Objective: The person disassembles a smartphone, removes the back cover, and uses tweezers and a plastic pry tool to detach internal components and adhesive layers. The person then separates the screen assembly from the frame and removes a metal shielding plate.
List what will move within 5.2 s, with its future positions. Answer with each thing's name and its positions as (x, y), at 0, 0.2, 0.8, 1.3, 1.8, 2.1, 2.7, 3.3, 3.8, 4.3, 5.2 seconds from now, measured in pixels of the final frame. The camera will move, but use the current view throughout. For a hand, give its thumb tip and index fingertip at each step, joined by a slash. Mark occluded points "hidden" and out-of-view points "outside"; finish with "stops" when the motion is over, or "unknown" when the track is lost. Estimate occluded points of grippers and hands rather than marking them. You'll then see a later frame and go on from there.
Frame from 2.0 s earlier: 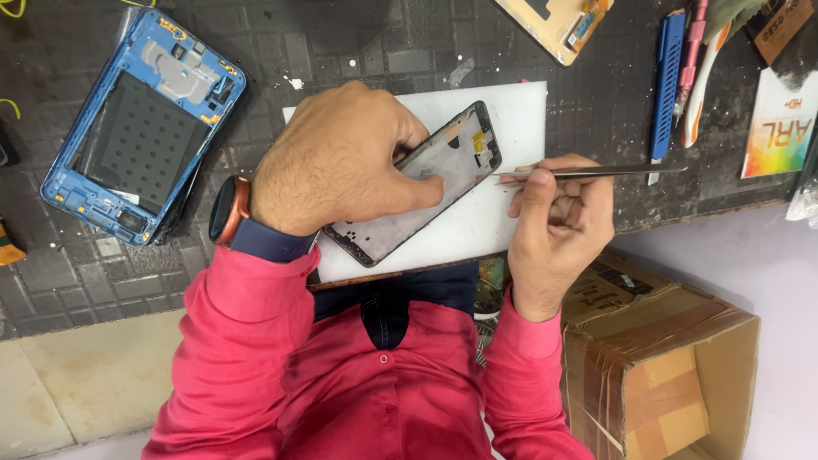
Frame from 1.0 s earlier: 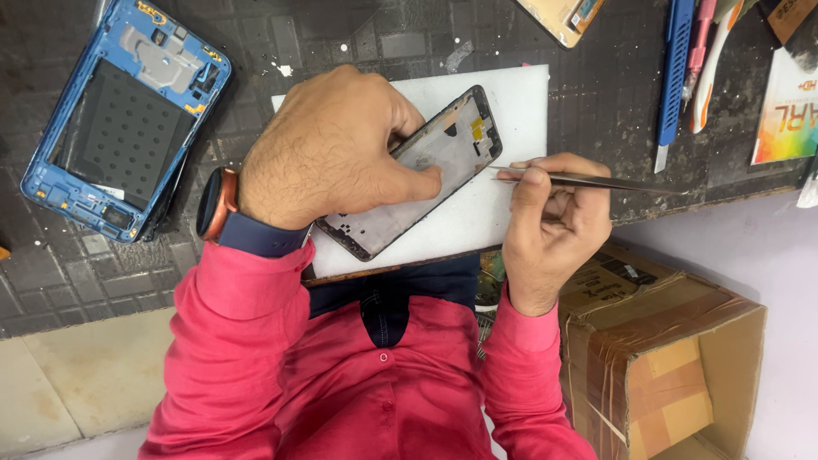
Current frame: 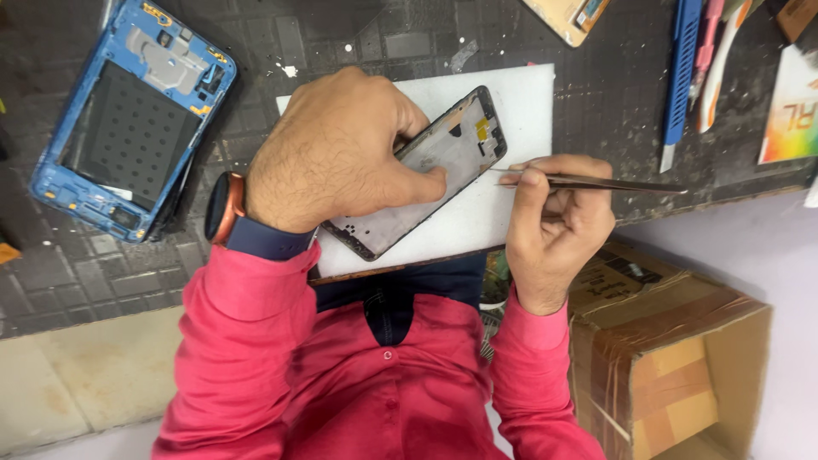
metal tweezers: (589, 181) (580, 183) (596, 190) (616, 193) (597, 182) (586, 177) (587, 157) (588, 157) (582, 155) (565, 156) (557, 161)
right hand: (525, 169)/(536, 167) (527, 168)/(537, 167) (539, 175)/(553, 172) (579, 186)/(572, 178) (543, 179)/(542, 168) (541, 174)/(533, 164) (539, 155)/(529, 153) (540, 155)/(530, 155) (528, 155)/(520, 158) (515, 158)/(507, 162) (503, 167)/(493, 170)

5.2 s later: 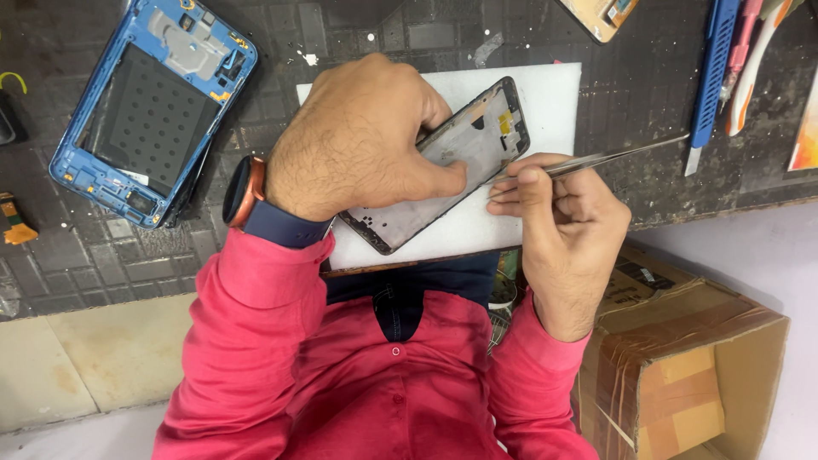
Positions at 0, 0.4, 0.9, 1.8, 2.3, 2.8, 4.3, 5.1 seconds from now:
black-rimmed grey phone frame: (435, 167) (435, 167) (438, 165) (427, 153) (430, 149) stops
metal tweezers: (589, 160) (592, 174) (595, 177) (570, 272) (544, 299) (537, 297) (486, 316) (486, 322)
left hand: (455, 176)/(435, 147) (456, 176)/(435, 145) (457, 170)/(423, 147) (438, 138)/(413, 149) (441, 136)/(414, 146) (444, 137)/(413, 149) (445, 136)/(408, 161) (446, 135)/(412, 157)
right hand: (531, 164)/(520, 166) (529, 172)/(517, 174) (541, 173)/(527, 172) (520, 234)/(541, 221) (494, 261)/(508, 255) (487, 258)/(501, 254) (469, 262)/(476, 268) (470, 273)/(477, 275)

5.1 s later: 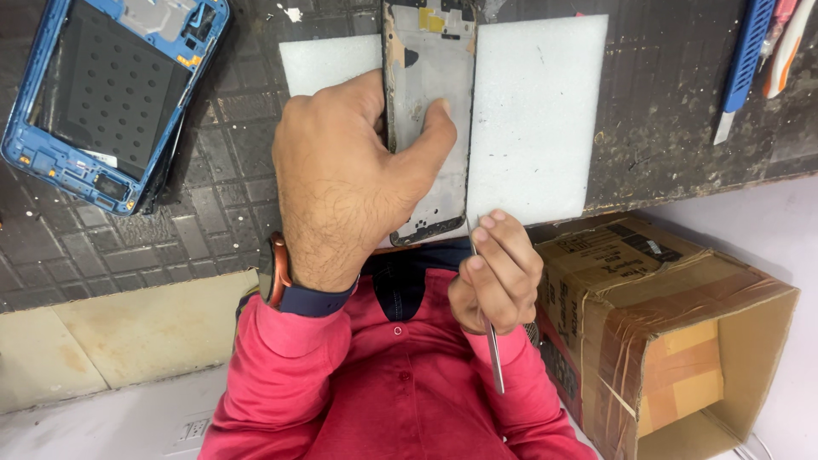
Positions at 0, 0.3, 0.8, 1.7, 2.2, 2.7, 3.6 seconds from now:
metal tweezers: (486, 307) (483, 306) (484, 299) (496, 305) (490, 290) (496, 301) (485, 292)
right hand: (469, 256)/(477, 258) (470, 250)/(475, 254) (470, 249)/(477, 255) (476, 253)/(486, 258) (474, 235)/(483, 242) (472, 252)/(485, 255) (476, 233)/(480, 245)

